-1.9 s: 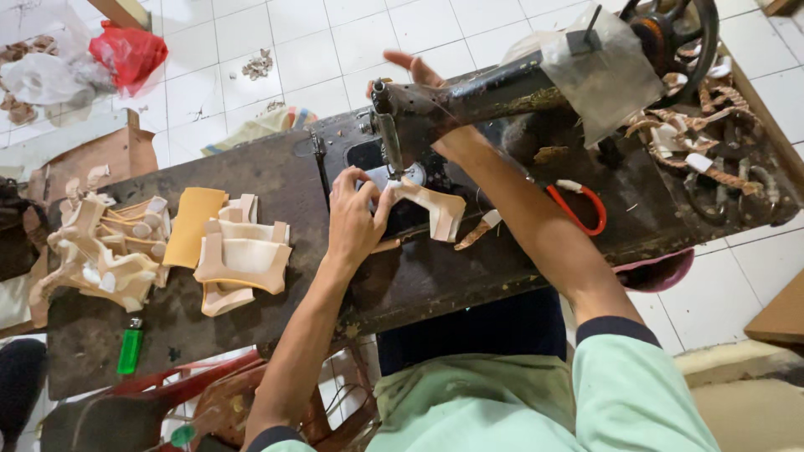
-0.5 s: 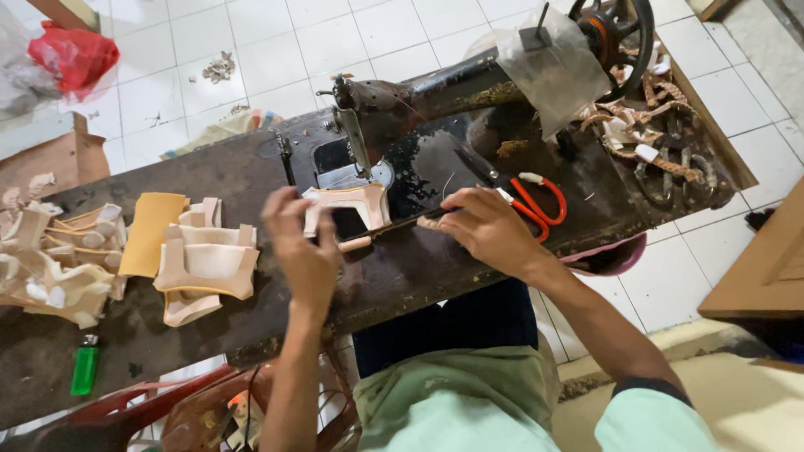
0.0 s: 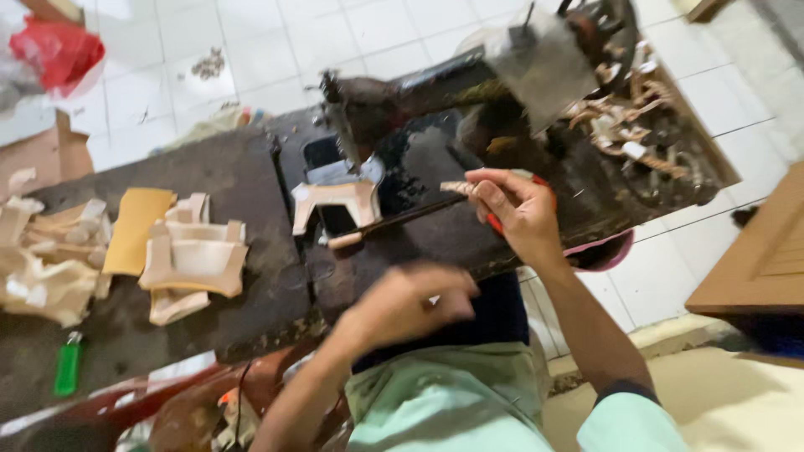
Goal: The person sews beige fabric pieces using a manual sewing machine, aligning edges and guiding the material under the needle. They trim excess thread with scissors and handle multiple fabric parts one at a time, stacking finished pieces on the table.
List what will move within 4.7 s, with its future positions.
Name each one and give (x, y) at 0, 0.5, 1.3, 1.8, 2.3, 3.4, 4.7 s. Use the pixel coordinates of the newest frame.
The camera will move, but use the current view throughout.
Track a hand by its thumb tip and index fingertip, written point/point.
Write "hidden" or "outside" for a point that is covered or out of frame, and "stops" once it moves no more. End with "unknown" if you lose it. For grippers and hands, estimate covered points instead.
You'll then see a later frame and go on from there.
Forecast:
beige arch-shaped fabric piece: (335, 196) (335, 196) (340, 185) (347, 188) (338, 188) (312, 164) (306, 147)
braided tan strap with white tab: (459, 188) (401, 193) (414, 232) (414, 232) (413, 232) (379, 162) (376, 156)
black sewing machine handwheel: (598, 40) (598, 40) (598, 40) (598, 40) (598, 40) (598, 40) (585, 13)
left hand: (454, 308)/(462, 293) (368, 191)/(363, 172) (363, 195)/(350, 173) (355, 184)/(348, 174) (352, 191)/(349, 172) (354, 198)/(350, 192) (344, 193)/(351, 165)
right hand: (480, 188)/(469, 179) (424, 193)/(417, 185) (372, 190)/(365, 171) (367, 184)/(365, 177) (410, 241)/(406, 216) (374, 164)/(374, 155) outside

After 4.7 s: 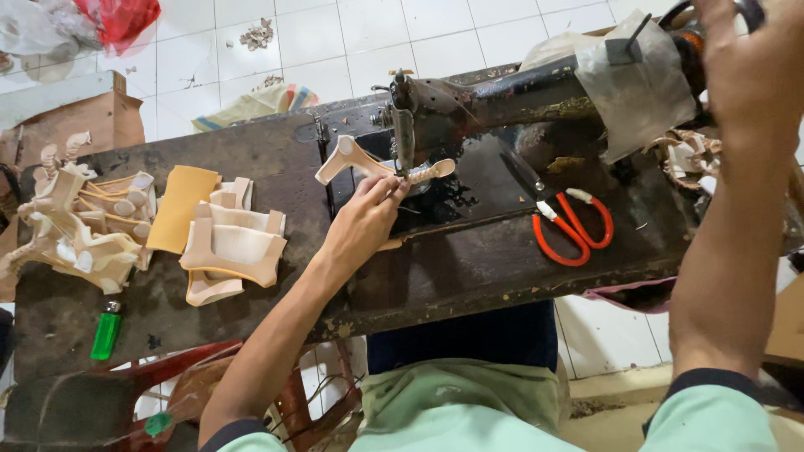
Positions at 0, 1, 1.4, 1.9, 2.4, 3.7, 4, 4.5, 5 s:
beige arch-shaped fabric piece: (359, 159) (364, 153) (366, 145) (365, 141) (365, 144) (343, 193) (359, 196) stops
black sewing machine handwheel: (706, 45) (707, 68) stops
left hand: (391, 210)/(403, 182) (392, 206)/(407, 183) (393, 200)/(403, 184) (389, 193)/(400, 178) (395, 194)/(402, 178) (414, 212)/(405, 189) (463, 257)/(461, 247) (512, 267)/(508, 258) (504, 264)/(501, 257)
right hand: (687, 24)/(688, 26) (685, 78)/(730, 55) (452, 107)/(417, 75) (434, 177)/(431, 168) (433, 172)/(429, 160) (427, 130)/(419, 110) (673, 190)/(671, 181) (685, 161)/(687, 149) (674, 163)/(688, 155)

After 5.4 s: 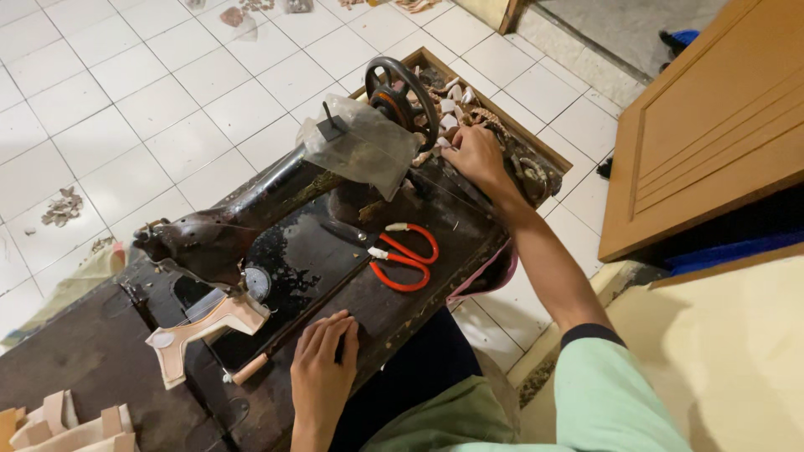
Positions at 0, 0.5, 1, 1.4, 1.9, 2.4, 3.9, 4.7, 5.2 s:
red-handled scissors: (381, 249) (381, 249) (381, 249) (381, 249) (381, 249) (381, 249) (386, 366) (393, 361) (394, 361)
small tan rectangular strip: hidden hidden hidden hidden (480, 147) (374, 292) (300, 332) stops
bunch of small tan strips: hidden (476, 147) (435, 224) (441, 220) stops
left hand: (353, 327)/(346, 321) (342, 339)/(335, 333) (344, 335)/(337, 329) (346, 332)/(339, 327) (350, 334)/(343, 330) (365, 320)/(360, 307) (289, 351)/(292, 350) (275, 353)/(288, 343) (284, 348)/(293, 345)
right hand: (440, 152)/(455, 145) (470, 149)/(467, 143) (445, 220)/(439, 209) (479, 168)/(481, 155) (495, 142)/(484, 136) (393, 278)/(392, 268) (361, 406)/(369, 377) (358, 392)/(372, 382) (363, 390)/(371, 376)

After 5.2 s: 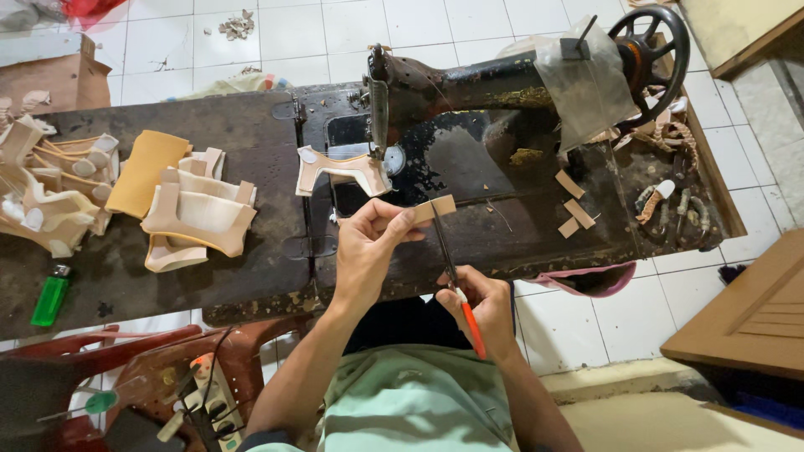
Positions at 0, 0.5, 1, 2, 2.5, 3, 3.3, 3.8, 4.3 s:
beige arch-shaped fabric piece: (342, 167) (342, 167) (342, 167) (342, 167) (359, 163) (371, 164) stops
red-handled scissors: (457, 291) (461, 291) (461, 293) (497, 208) (500, 190) stops
small tan rectangular strip: (430, 210) (433, 209) (432, 211) (382, 202) (421, 156) (391, 150) (371, 159) (366, 155) hidden
left hand: (407, 212)/(412, 217) (409, 214)/(414, 218) (410, 215)/(414, 219) (372, 207)/(374, 200) (352, 164)/(346, 157) (357, 201)/(362, 157) (355, 209)/(358, 165) (353, 208)/(354, 172) (357, 209)/(364, 158)
right hand: (436, 289)/(444, 285) (438, 291)/(447, 287) (439, 291)/(448, 293) (494, 221)/(516, 200) (424, 172)/(420, 159) (396, 150)/(395, 150) (378, 155)/(388, 150) (369, 149)/(391, 153) (383, 171)/(402, 168)

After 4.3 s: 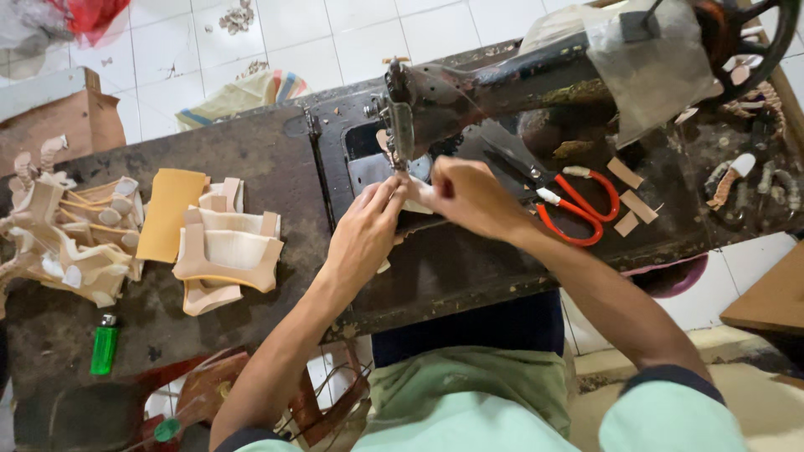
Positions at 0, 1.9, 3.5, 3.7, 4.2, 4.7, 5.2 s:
beige arch-shaped fabric piece: (415, 193) (421, 191) (421, 183) (422, 181) stops
braided tan strap with white tab: (386, 144) hidden hidden hidden hidden (389, 128) (380, 139)
black sewing machine handwheel: (741, 30) (742, 53) (759, 22) (759, 22) (723, 39) (758, 30) (753, 45)
left hand: (401, 239)/(403, 185) (385, 205)/(415, 183) (408, 237)/(404, 181) (408, 234)/(407, 178) (396, 189)/(406, 172) (393, 193)/(404, 177) (411, 197)/(402, 189)
right hand: (424, 195)/(446, 190) (770, 21)/(772, 24) (540, 164)/(540, 142) (611, 140)/(613, 121) (725, 26)/(728, 42) (742, 63)/(759, 73) (426, 129)/(433, 104)

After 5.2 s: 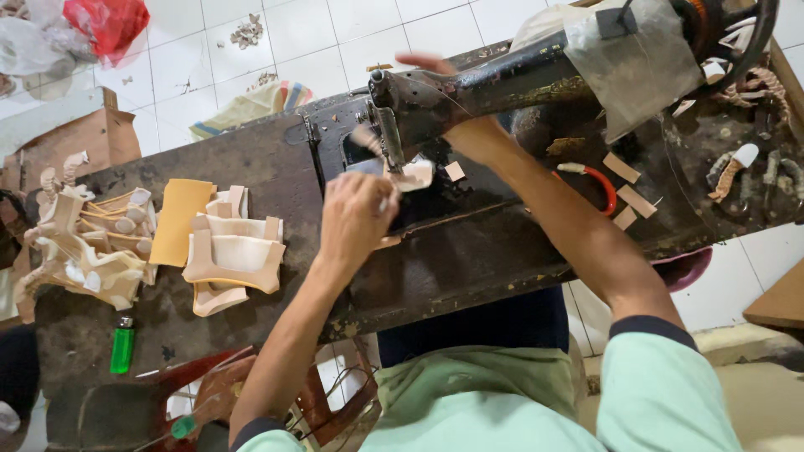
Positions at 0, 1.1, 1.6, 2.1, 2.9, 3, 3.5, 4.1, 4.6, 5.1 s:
beige arch-shaped fabric piece: (407, 176) (430, 188) (437, 183) (440, 182) (390, 175) (416, 160) (410, 164) (412, 162) (381, 149) (380, 151)
braided tan strap with white tab: (368, 141) hidden hidden hidden (422, 205) (411, 209) (406, 205) (402, 203) (409, 197) (411, 195)
left hand: (400, 196)/(391, 189) (394, 174)/(388, 168) (395, 174)/(392, 170) (395, 177)/(391, 174) (407, 192)/(388, 173) (404, 192)/(383, 155) (400, 190)/(382, 153) (396, 182)/(384, 149) stops
right hand: (412, 130)/(419, 104) (588, 154)/(590, 146) unknown

